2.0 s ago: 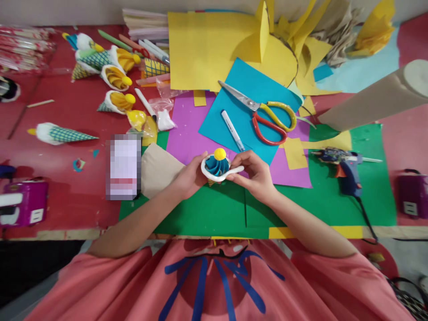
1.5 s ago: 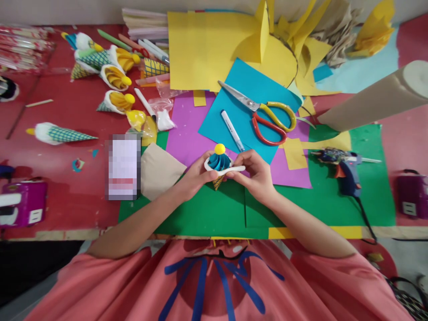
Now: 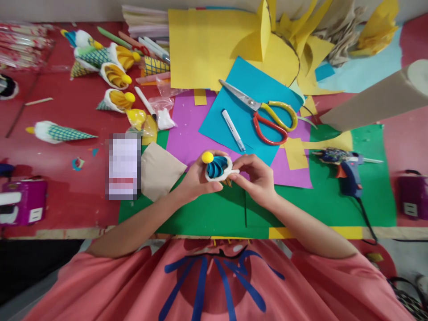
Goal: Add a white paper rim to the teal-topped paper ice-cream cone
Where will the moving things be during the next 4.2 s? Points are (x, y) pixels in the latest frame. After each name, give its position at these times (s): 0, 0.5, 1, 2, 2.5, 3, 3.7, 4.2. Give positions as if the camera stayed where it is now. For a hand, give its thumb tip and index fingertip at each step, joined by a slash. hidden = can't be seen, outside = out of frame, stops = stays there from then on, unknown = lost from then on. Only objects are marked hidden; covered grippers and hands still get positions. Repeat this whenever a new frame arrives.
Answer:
teal-topped yellow paper ice-cream cone: (217, 169) (217, 175) (218, 180) (214, 180) (212, 179) (217, 183) (221, 186) (220, 182)
white rim strip: (227, 173) (224, 174) (222, 174) (219, 170) (215, 167) (219, 174) (220, 178) (223, 172)
left hand: (224, 187)/(225, 156) (225, 175)/(225, 165) (220, 168)/(227, 164) (215, 167)/(224, 162) (211, 160)/(220, 163) (215, 161)/(227, 165) (217, 161)/(233, 168) (216, 168)/(225, 163)
right hand: (227, 177)/(233, 172) (222, 181)/(227, 178) (222, 178)/(227, 173) (227, 172)/(228, 171) (236, 163)/(239, 162) (224, 178)/(227, 165) (222, 183)/(223, 172) (227, 175)/(228, 165)

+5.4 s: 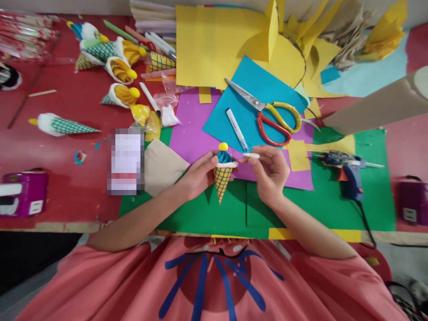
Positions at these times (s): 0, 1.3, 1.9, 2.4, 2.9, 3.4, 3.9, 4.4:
white rim strip: (226, 165) (220, 172) (220, 176) (218, 168) (223, 167) stops
left hand: (220, 156)/(227, 156) (228, 174)/(222, 150) (224, 185)/(225, 153) (208, 171)/(222, 147) (215, 174)/(217, 156) (216, 173)/(220, 165) (215, 172)/(219, 160) (216, 170)/(221, 160)
right hand: (249, 159)/(251, 153) (228, 178)/(227, 173) (227, 180)/(228, 172) (225, 180)/(229, 147) (222, 180)/(218, 164) (218, 184)/(228, 170) (222, 177)/(222, 166) (217, 185)/(220, 164)

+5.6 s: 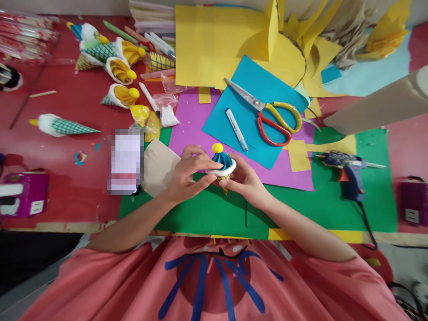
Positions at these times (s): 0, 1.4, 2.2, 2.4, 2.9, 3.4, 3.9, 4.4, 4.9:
teal-topped yellow paper ice-cream cone: (222, 167) (228, 173) (225, 172) (225, 171) (225, 172) (223, 172) (222, 176) stops
left hand: (215, 176)/(220, 165) (223, 178)/(224, 167) (222, 174)/(229, 168) (225, 179)/(228, 168) (226, 181)/(231, 168) (222, 178)/(227, 171) (220, 176)/(229, 167) (222, 179)/(229, 169) (224, 178)/(228, 172)
right hand: (218, 185)/(218, 155) (236, 171)/(215, 166) (228, 171)/(216, 167) (227, 170)/(221, 159) (228, 172)/(218, 169) (226, 174)/(216, 163) (229, 169)/(216, 168) (227, 172)/(214, 172) (224, 174)/(214, 167)

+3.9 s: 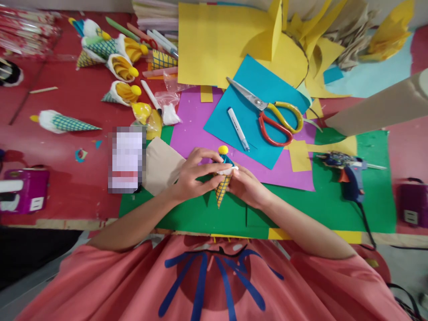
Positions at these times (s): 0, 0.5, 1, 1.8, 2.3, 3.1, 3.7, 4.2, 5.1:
teal-topped yellow paper ice-cream cone: (223, 175) (222, 177) (222, 176) (223, 176) (220, 175) (222, 173) (225, 172) (226, 170) (228, 166)
left hand: (222, 175)/(231, 166) (223, 178)/(231, 168) (225, 177)/(230, 171) (223, 181)/(229, 165) (226, 181)/(225, 167) (217, 172)/(223, 164) (219, 175)/(222, 168) (220, 173)/(223, 163) (220, 179)/(220, 158)
right hand: (231, 168)/(217, 167) (228, 170)/(215, 170) (226, 173)/(215, 166) (229, 170)/(215, 169) (227, 169)/(217, 167) (223, 178)/(217, 164) (220, 183)/(221, 161) (222, 181)/(226, 157) (219, 182)/(227, 154)

